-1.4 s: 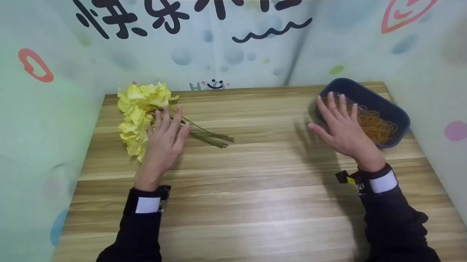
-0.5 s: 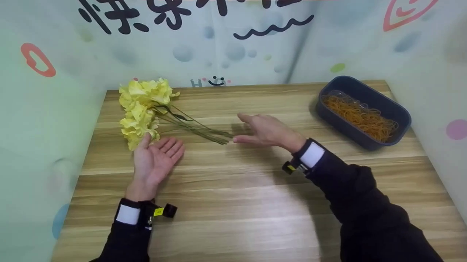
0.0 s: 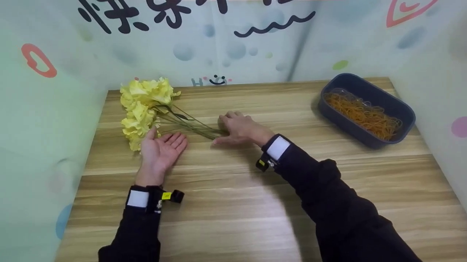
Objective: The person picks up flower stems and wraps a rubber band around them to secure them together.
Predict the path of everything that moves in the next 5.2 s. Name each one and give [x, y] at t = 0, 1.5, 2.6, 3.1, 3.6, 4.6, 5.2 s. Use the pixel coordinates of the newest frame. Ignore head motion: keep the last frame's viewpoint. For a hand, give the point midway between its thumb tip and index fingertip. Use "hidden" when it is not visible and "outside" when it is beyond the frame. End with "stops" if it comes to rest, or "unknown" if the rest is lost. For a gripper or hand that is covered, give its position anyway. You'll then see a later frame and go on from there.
bunch of yellow flowers: [151, 111] [151, 107] [156, 106] [148, 106] [132, 107] [138, 110] [139, 111]
left hand: [162, 126] [184, 108] [179, 106] [172, 105] [155, 103] [160, 105] [161, 105]
right hand: [215, 125] [210, 135] [230, 145] [241, 140] [323, 95] [350, 104] [355, 97]

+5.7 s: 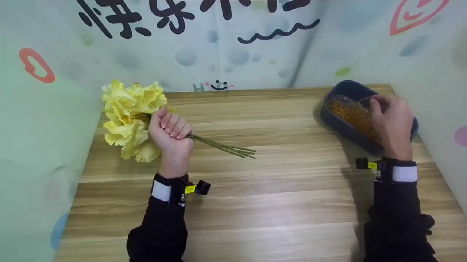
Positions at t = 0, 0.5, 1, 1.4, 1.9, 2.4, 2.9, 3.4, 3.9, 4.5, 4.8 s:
bunch of yellow flowers: [141, 117] [142, 117] [141, 117] [143, 116] [142, 117] [151, 116] [166, 116] [173, 117] stops
orange rubber band: [366, 102] [358, 96] [312, 113] [287, 128] [263, 141] [256, 151] [251, 153] [245, 152] [250, 145] [247, 151] [247, 160]
left hand: [164, 112] [164, 112] [164, 112] [166, 112] [164, 112] [173, 113] [190, 116] [197, 119] stops
right hand: [372, 93] [364, 87] [320, 104] [294, 119] [267, 134] [261, 141] [257, 142] [252, 145] [256, 133] [249, 138] [242, 147]

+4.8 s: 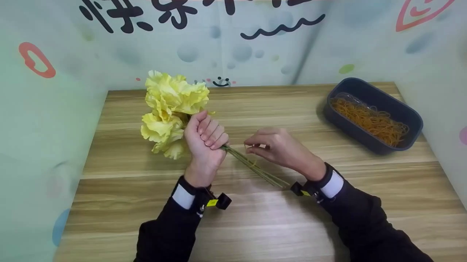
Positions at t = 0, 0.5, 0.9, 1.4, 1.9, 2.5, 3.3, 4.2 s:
bunch of yellow flowers: [177, 113] [165, 118] [160, 118] [160, 119] [162, 119] [171, 116] [174, 116] [157, 121]
orange rubber band: [250, 158] [243, 158] [239, 160] [240, 168] [244, 164] [253, 150] [253, 156] hidden
left hand: [202, 117] [192, 119] [187, 118] [189, 119] [191, 119] [197, 119] [201, 121] [183, 119]
right hand: [244, 144] [233, 162] [229, 176] [235, 187] [245, 178] [258, 138] [249, 135] unknown

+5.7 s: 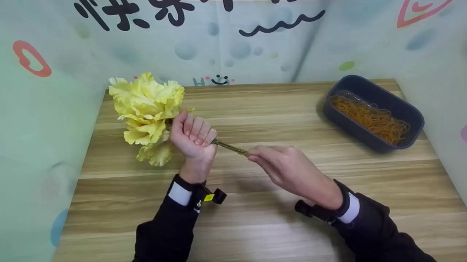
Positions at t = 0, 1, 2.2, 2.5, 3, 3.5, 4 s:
bunch of yellow flowers: [156, 117] [166, 113] [148, 118] [135, 118] [132, 117] stops
orange rubber band: [243, 152] [247, 151] [231, 153] [222, 150] [220, 145] [218, 140] [219, 139]
left hand: [185, 118] [193, 117] [173, 115] [161, 114] [158, 113] stops
right hand: [248, 155] [250, 134] [227, 165] [223, 170] [228, 165] [242, 154] [254, 146]

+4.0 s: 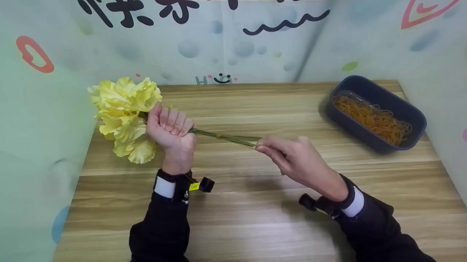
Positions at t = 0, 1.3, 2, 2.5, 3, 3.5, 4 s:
bunch of yellow flowers: [134, 114] [138, 112] [154, 110] [161, 111] [176, 110] stops
orange rubber band: [223, 138] [227, 135] [236, 144] [241, 150] [250, 158] [246, 160] hidden
left hand: [160, 110] [165, 109] [176, 109] [185, 110] [202, 115] [202, 116] [198, 115]
right hand: [258, 144] [269, 131] [261, 139] [257, 148] [249, 150] [247, 153] [243, 152]

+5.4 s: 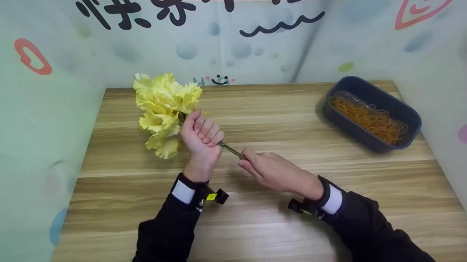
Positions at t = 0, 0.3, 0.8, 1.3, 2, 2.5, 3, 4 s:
bunch of yellow flowers: [171, 112] [173, 111] [171, 106] [169, 104] [187, 79] [204, 77] [221, 85] [254, 105]
left hand: [197, 116] [198, 115] [197, 109] [195, 108] [218, 91] [229, 96] [232, 103] [252, 125]
right hand: [240, 159] [242, 158] [241, 153] [243, 154] [255, 144] [260, 148] [256, 157] [249, 167]

